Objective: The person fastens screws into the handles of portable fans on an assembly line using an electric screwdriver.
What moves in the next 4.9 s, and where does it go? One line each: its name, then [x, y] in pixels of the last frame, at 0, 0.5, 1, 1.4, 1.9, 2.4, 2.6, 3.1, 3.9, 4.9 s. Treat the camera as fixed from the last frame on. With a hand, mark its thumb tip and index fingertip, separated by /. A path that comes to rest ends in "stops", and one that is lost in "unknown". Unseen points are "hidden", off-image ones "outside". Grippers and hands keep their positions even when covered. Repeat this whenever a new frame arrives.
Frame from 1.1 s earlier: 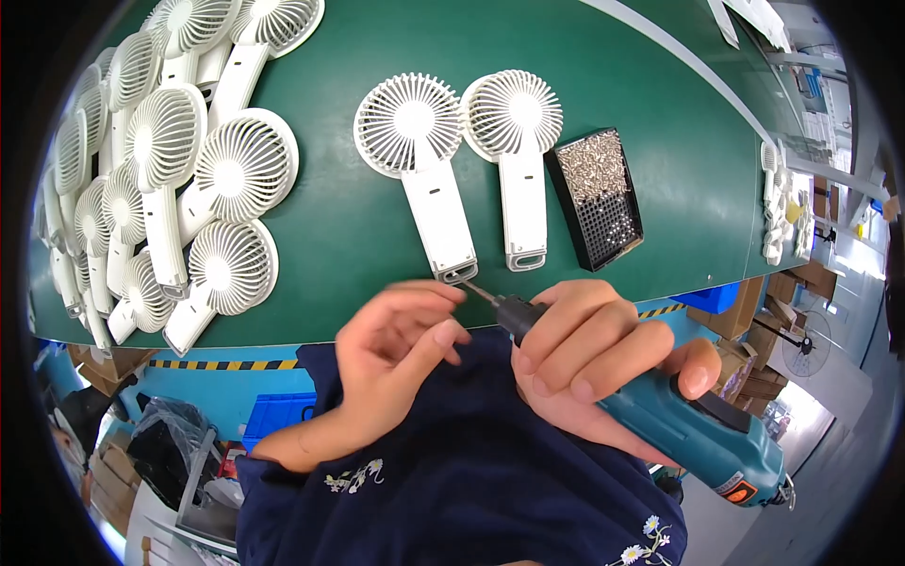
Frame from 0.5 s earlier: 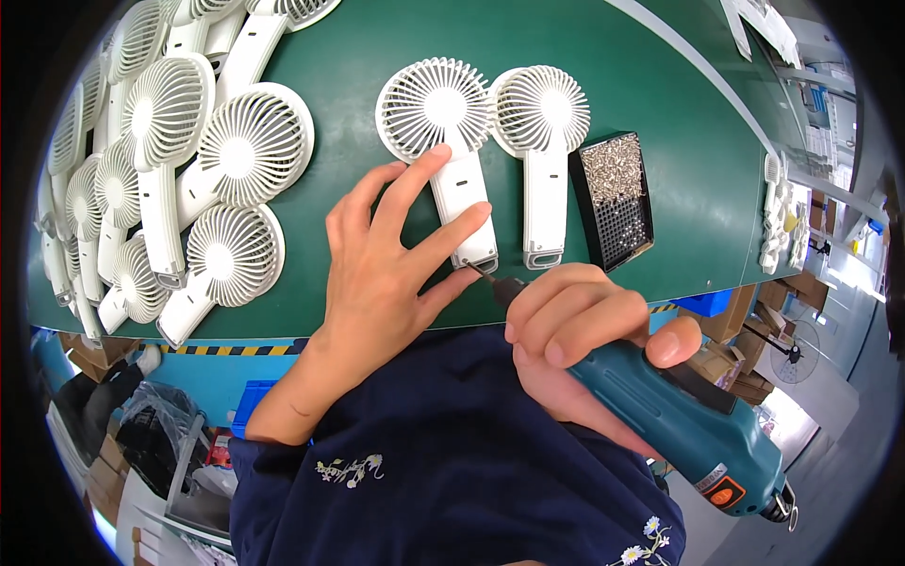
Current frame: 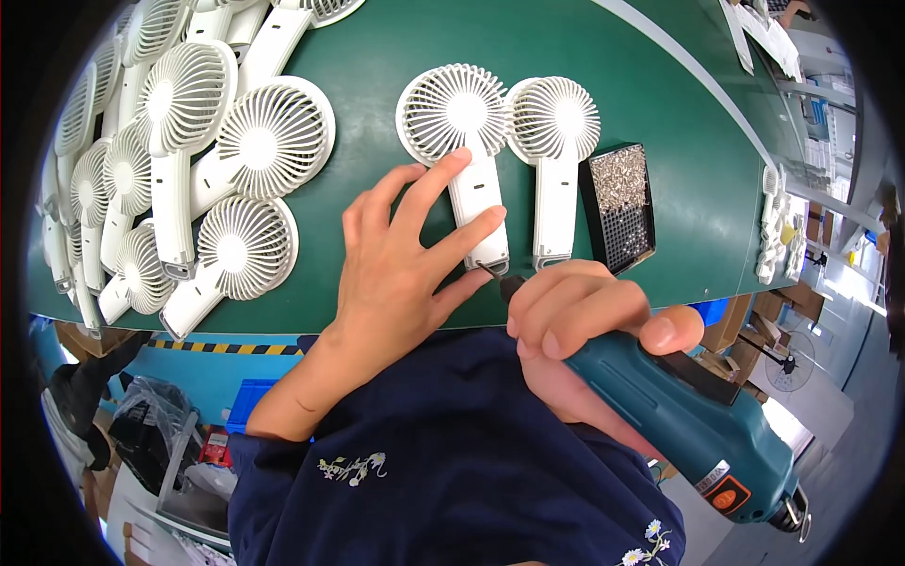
teal electric screwdriver: [665, 408] [664, 392] [448, 226] [358, 284] [362, 285] [215, 333] [232, 293] [274, 221] [452, 166] [594, 320]
pair of white handheld fans: [506, 156] [506, 156] [506, 156] [506, 156] [498, 129] [652, 79] [744, 214] [761, 227] hidden hidden
white handheld fan: [175, 146] [175, 146] [175, 146] [175, 146] [175, 146] [175, 146] [175, 146] [175, 146] [175, 146] [201, 125]
right hand: [638, 400]/[659, 335] [668, 442]/[678, 331] [586, 456]/[524, 331] [492, 243]/[533, 200] [484, 189]/[528, 164] [551, 167]/[615, 144] [688, 217]/[713, 218] [741, 224]/[746, 221] [626, 407]/[629, 345] [512, 363]/[538, 255]

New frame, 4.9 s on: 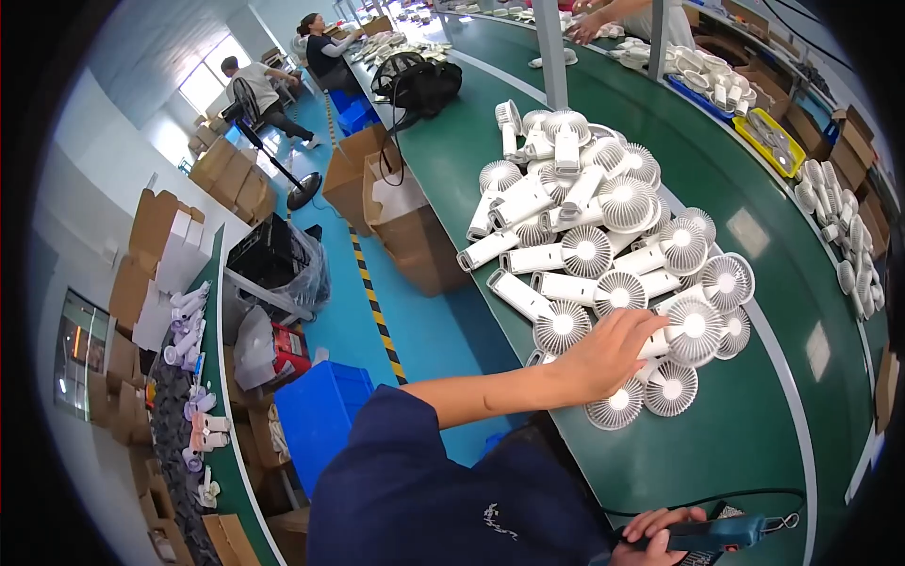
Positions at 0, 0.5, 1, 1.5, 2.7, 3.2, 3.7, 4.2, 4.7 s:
teal electric screwdriver: [700, 535] [709, 526] [693, 534] outside [676, 509] [680, 492] [685, 496] [700, 502] [705, 505]
white handheld fan: [667, 337] [653, 453] [670, 469] [667, 458] stops
left hand: [637, 361]/[661, 316] [610, 462]/[642, 435] [653, 476]/[664, 457] [643, 476]/[650, 454] [622, 491]/[642, 448] [487, 410]/[487, 393] [471, 425]/[487, 407] [524, 460]/[549, 452] [492, 457]/[514, 448]
right hand: [662, 531]/[702, 502] [659, 518]/[684, 498] [667, 516]/[673, 509] outside [653, 502]/[665, 498] [658, 493]/[666, 488] [659, 496]/[664, 490] [679, 496]/[686, 491] [680, 500]/[687, 494]

